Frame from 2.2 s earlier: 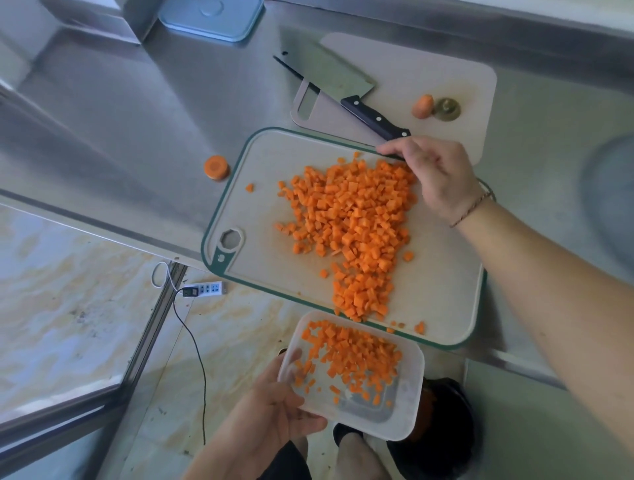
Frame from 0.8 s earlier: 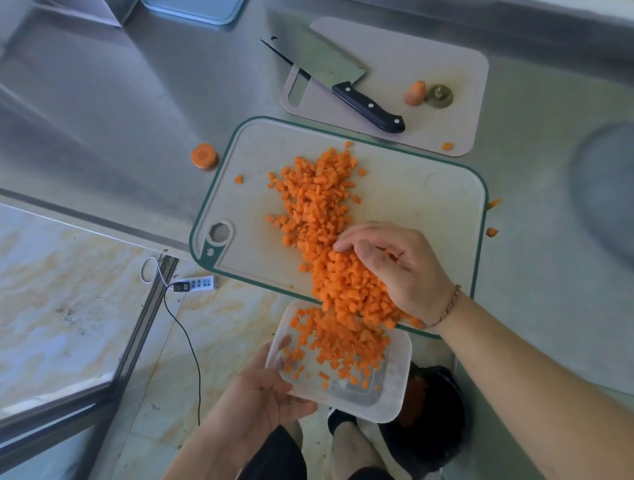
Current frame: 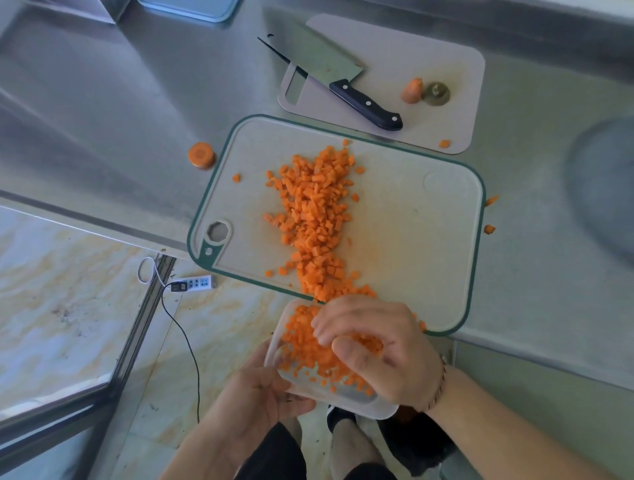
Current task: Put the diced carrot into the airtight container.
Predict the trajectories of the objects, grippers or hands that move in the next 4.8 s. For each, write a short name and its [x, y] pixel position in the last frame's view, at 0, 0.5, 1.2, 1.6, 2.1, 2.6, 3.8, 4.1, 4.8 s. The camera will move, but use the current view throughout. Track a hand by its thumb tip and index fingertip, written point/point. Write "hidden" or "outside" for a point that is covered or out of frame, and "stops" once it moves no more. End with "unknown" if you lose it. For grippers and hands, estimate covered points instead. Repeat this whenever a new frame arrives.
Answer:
translucent plastic container: [332, 361] [334, 360] [338, 358] [323, 357] [296, 351] stops
pile of diced carrot: [319, 247] [315, 246] [314, 238] [314, 238] [319, 228] [311, 250] [299, 310] stops
thin carrot slice: hidden hidden hidden hidden hidden hidden [316, 251] [309, 251] [268, 265]
left hand: [292, 399]/[313, 342] [293, 402]/[312, 343] [293, 401]/[313, 344] [275, 400]/[298, 341] [238, 392]/[274, 337] [240, 390]/[275, 333] stops
right hand: [336, 319]/[324, 330] [362, 306]/[340, 287] [392, 336]/[384, 312] [378, 214]/[360, 199] [314, 143]/[301, 144] [298, 210]/[287, 205] [327, 253]/[307, 228] [326, 249]/[311, 239] [336, 262]/[318, 249]

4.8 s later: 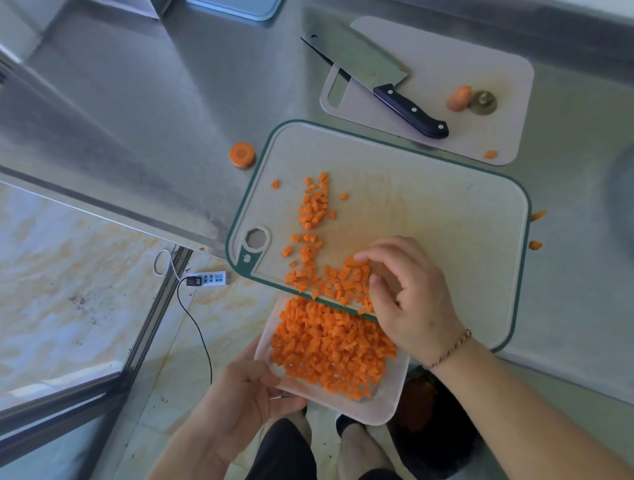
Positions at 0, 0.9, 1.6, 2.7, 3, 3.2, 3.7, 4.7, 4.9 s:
translucent plastic container: [333, 357] [332, 358] [313, 352] [311, 351] [299, 350] [314, 354] [313, 355] [318, 351] [321, 352]
pile of diced carrot: [334, 319] [327, 331] [314, 331] [312, 343] [283, 340] [317, 346] [313, 347] [313, 338] [322, 340]
left hand: [280, 398]/[313, 338] [283, 405]/[314, 342] [258, 392]/[291, 336] [256, 388]/[289, 333] [260, 385]/[290, 335] [260, 392]/[292, 334] [262, 391]/[294, 334] [265, 393]/[297, 335] [267, 395]/[298, 335]
right hand: [378, 271]/[360, 257] [324, 290]/[328, 285] [289, 177]/[284, 167] [285, 267]/[266, 246] [299, 367]/[287, 357] [385, 332]/[379, 293] [339, 309]/[325, 274] [334, 346]/[332, 338] [382, 345]/[380, 333]

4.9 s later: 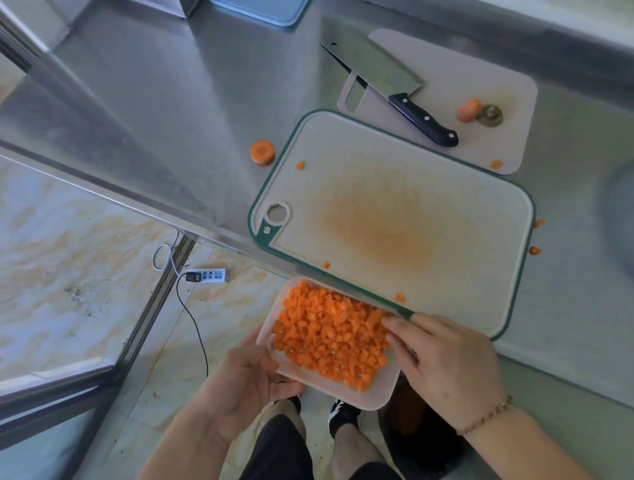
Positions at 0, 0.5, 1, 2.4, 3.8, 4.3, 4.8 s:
translucent plastic container: [332, 342] [340, 349] [351, 352] [299, 325] [302, 330] [257, 250] [155, 68]
pile of diced carrot: [330, 334] [332, 339] [346, 339] [309, 324] [294, 321] [270, 257] [229, 153]
thin carrot slice: hidden [392, 338] [418, 244] hidden [420, 243] stops
left hand: [280, 381]/[309, 326] [287, 391]/[314, 337] [296, 387]/[319, 335] [252, 370]/[290, 320] [268, 333]/[304, 319] unknown
right hand: [391, 337]/[388, 327] [373, 333]/[387, 345] [410, 271]/[414, 276] [295, 182]/[287, 179] [330, 334]/[329, 313] [384, 355]/[412, 379] [302, 165]/[306, 121]

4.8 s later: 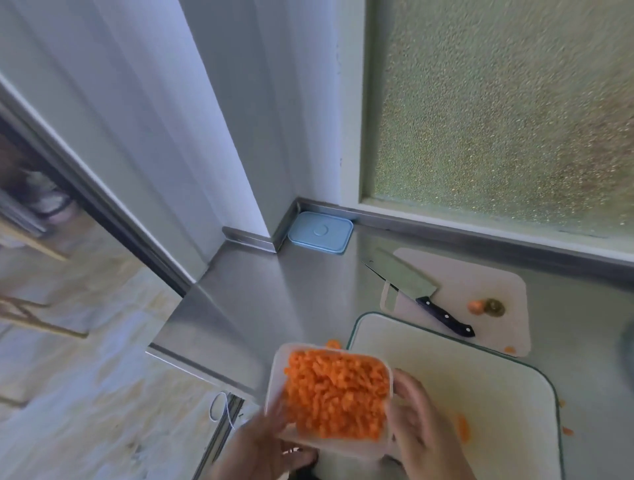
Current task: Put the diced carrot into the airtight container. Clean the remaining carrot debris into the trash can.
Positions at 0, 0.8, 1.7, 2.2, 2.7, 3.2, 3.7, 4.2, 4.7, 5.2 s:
translucent plastic container: [330, 401] [285, 246] [290, 258] [290, 258] [290, 258] [290, 258] [290, 258] [297, 268] [315, 242] [315, 237]
blue container lid: [320, 232] [320, 232] [328, 225] [299, 255] [304, 271] [306, 274] [307, 273] [304, 270] [317, 233] [317, 218]
pile of diced carrot: [335, 393] [297, 266] [303, 270] [303, 270] hidden hidden hidden hidden hidden hidden
left hand: [302, 432]/[318, 394] [271, 248]/[273, 267] [285, 221]/[285, 229] [270, 244]/[276, 224] [273, 260]/[274, 243] [275, 246]/[283, 249] [282, 245]/[285, 249] [298, 269]/[289, 251] [316, 248]/[317, 231] [309, 248]/[311, 228]
right hand: [379, 407]/[378, 377] [332, 259]/[333, 273] [352, 233]/[352, 230] [336, 267]/[334, 256] [336, 292]/[333, 260] [340, 260]/[342, 263] [341, 250]/[343, 265] [324, 271]/[343, 257] [314, 238]/[341, 225] [341, 243]/[359, 234]

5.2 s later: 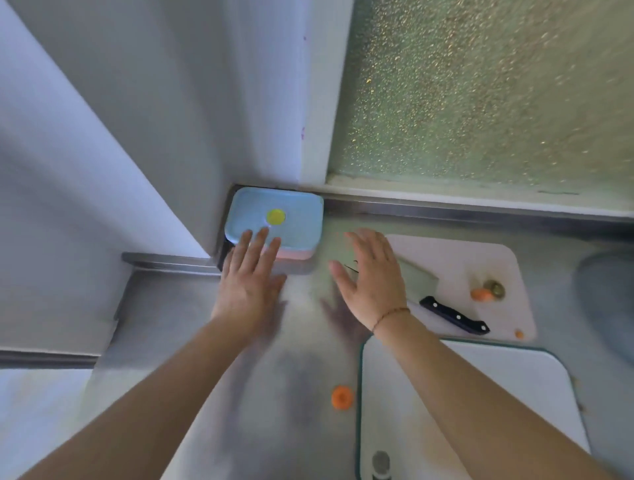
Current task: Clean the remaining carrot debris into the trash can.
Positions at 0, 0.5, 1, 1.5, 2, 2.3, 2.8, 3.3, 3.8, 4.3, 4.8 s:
black-handled cleaver: [418, 284] [406, 279] [502, 320] [571, 450] [543, 452] [532, 456] [575, 446] [573, 470] [509, 466] [572, 354] [525, 290]
green-rimmed cutting board: [471, 421] [471, 421] [471, 421] [459, 415] [469, 423] stops
thin carrot slice: hidden [503, 445] [503, 445] [503, 445] [502, 444] [529, 440] [571, 427] [566, 450] [506, 449] [573, 339] [526, 279]
small carrot bit: [519, 334] [519, 334] [519, 334] [519, 334] [519, 334] [519, 334] hidden hidden hidden [547, 346] [504, 287]
left hand: [281, 270]/[275, 238] [351, 437]/[345, 401] outside outside [510, 454]/[498, 448] [530, 452]/[528, 451] [512, 336]/[516, 331] [504, 407]/[504, 397] [480, 455]/[498, 452] [478, 312]/[476, 289] [493, 272]/[477, 257]
right hand: [331, 260]/[345, 237] [438, 319]/[440, 301] [559, 373]/[551, 379] outside outside outside outside outside outside [609, 399]/[601, 436] [560, 312]/[562, 343]

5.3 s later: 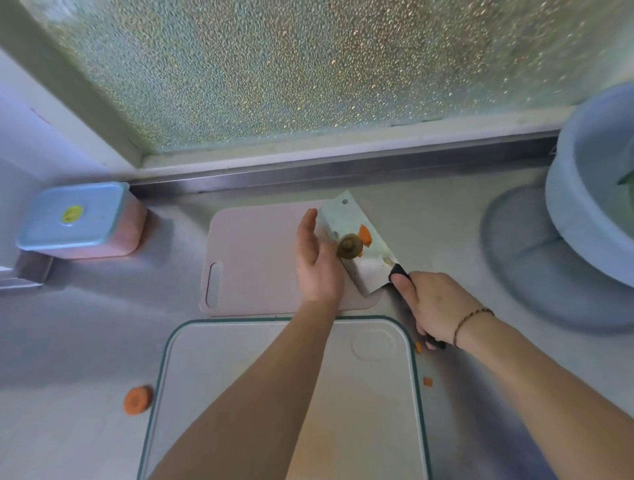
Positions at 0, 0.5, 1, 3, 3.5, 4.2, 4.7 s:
black-handled cleaver: [365, 252] [371, 273] outside outside hidden hidden [477, 400]
thin carrot slice: [365, 236] [372, 250] [448, 430] hidden hidden hidden hidden
dark carrot stem end: [349, 246] [357, 260] hidden hidden hidden hidden hidden
left hand: [323, 242]/[315, 212] [335, 245]/[336, 201] [443, 443]/[461, 394] outside unknown
right hand: [395, 269]/[411, 303] [405, 286]/[426, 319] outside outside unknown

